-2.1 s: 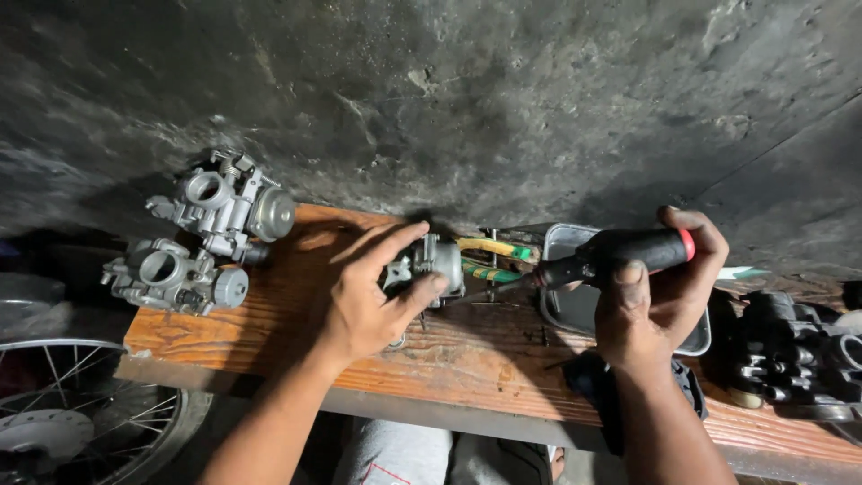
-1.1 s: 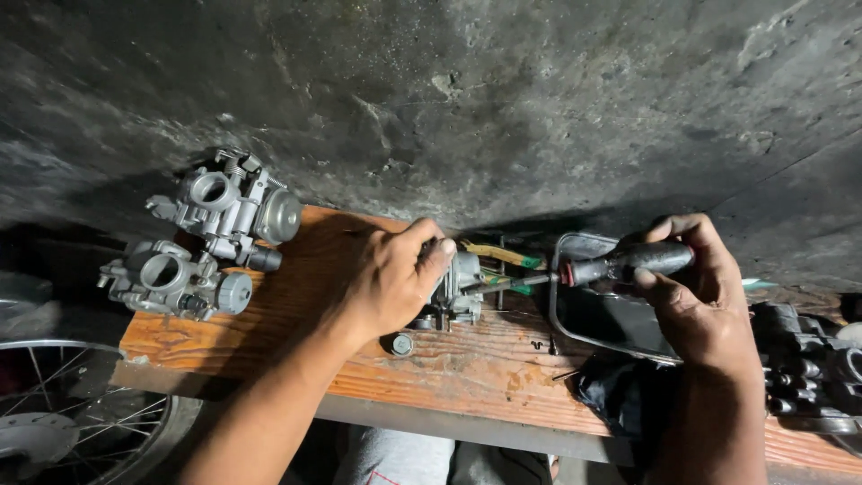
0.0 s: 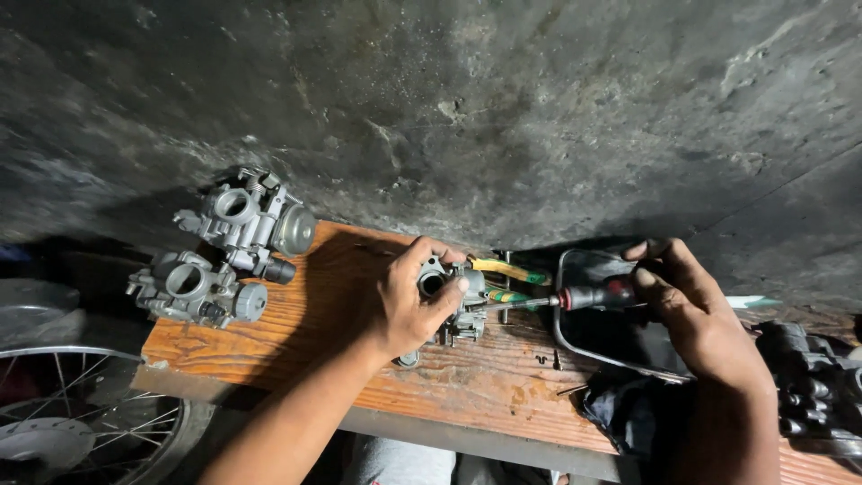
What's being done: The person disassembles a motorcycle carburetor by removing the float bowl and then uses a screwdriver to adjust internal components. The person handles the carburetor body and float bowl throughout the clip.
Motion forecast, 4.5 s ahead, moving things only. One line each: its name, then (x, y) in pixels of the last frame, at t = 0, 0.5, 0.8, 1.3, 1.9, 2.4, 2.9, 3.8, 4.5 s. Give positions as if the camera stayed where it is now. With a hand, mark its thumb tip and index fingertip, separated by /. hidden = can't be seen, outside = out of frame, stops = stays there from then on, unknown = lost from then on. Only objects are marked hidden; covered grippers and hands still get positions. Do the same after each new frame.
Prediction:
left hand: (463, 279)/(457, 262) (458, 273)/(448, 266) (455, 272)/(444, 264) (462, 272)/(456, 262) (451, 268)/(474, 271) (477, 286)/(470, 300) stops
right hand: (644, 276)/(630, 260) (648, 284)/(641, 260) (648, 257)/(639, 260) (644, 256)/(642, 258) (630, 259)/(633, 265) (629, 269)/(630, 256) (631, 278)/(636, 255) (630, 255)/(635, 266) (644, 271)/(634, 252)

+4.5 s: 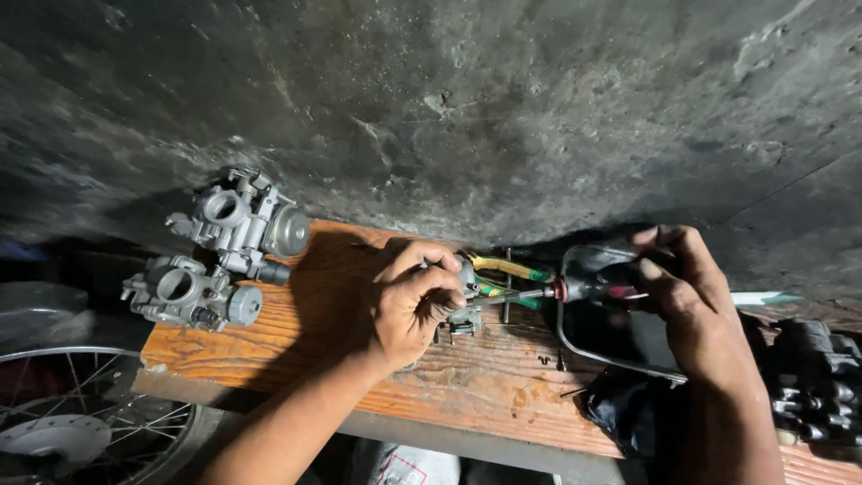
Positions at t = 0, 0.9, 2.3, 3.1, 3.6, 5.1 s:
right hand: (651, 270)/(640, 250) (629, 278)/(634, 259) (639, 262)/(644, 255) (641, 277)/(640, 243) (647, 283)/(640, 246) (644, 273)/(648, 239)

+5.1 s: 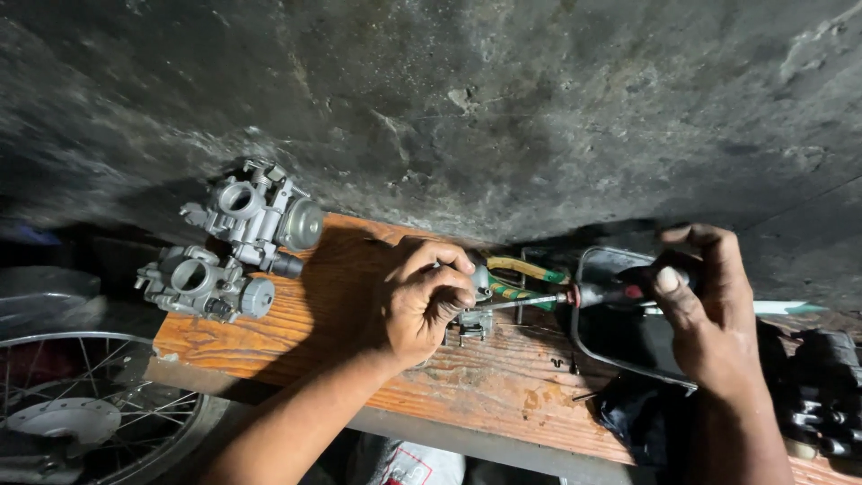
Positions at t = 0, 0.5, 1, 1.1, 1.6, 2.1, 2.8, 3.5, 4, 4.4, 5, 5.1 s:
right hand: (666, 278)/(670, 243) (662, 269)/(673, 251) (654, 266)/(650, 259) (656, 274)/(652, 248) (660, 269)/(665, 256) (665, 265)/(674, 252) (660, 276)/(666, 245) (651, 283)/(660, 257) (662, 279)/(648, 256) (655, 268)/(652, 258) (654, 265)/(661, 254) (658, 259)/(660, 253)

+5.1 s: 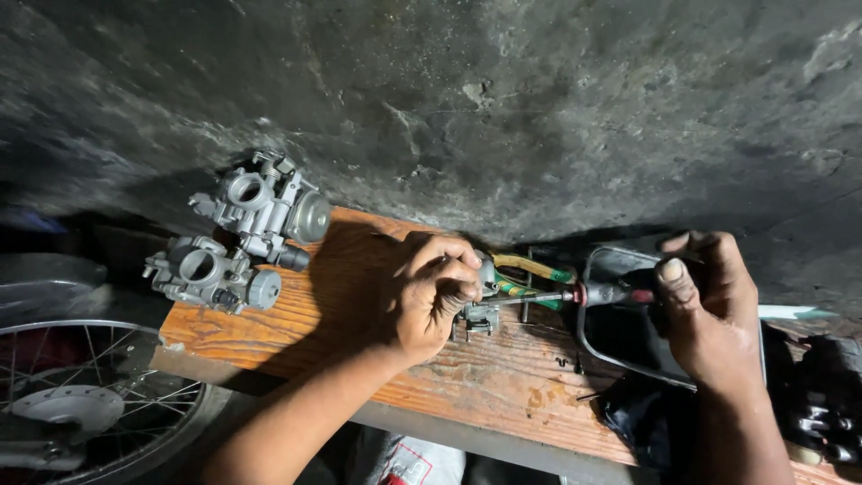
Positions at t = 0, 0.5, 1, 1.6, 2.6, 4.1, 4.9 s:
right hand: (668, 261)/(670, 254) (670, 261)/(682, 256) (659, 264)/(667, 269) (656, 273)/(680, 258) (668, 283)/(675, 259) (648, 284)/(665, 267) (646, 284)/(658, 269)

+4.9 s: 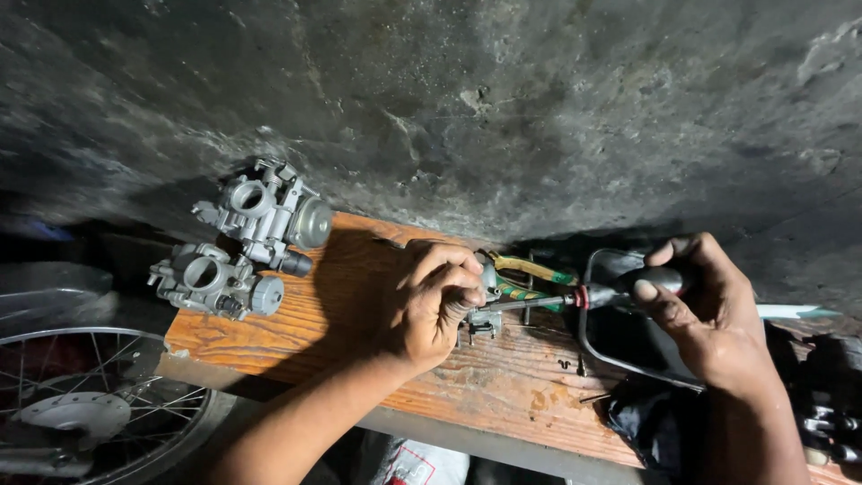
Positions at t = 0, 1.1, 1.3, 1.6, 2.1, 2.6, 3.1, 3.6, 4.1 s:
black and red screwdriver: (609, 295) (609, 296) (608, 297) (608, 294) (648, 287) (593, 268) (560, 270) stops
left hand: (471, 292)/(479, 295) (471, 290)/(479, 296) (467, 295)/(480, 297) (460, 291)/(471, 294) (469, 280)/(486, 293) (469, 294)/(486, 307) (457, 286)/(485, 273) (444, 295)/(471, 257) (460, 299)/(475, 264)
right hand: (647, 285)/(660, 270) (651, 282)/(668, 270) (652, 279)/(670, 270) (654, 265)/(667, 267) (720, 271)/(733, 273) (620, 287)/(646, 256) (589, 297)/(611, 268) (583, 302)/(612, 260) (595, 290)/(628, 257)

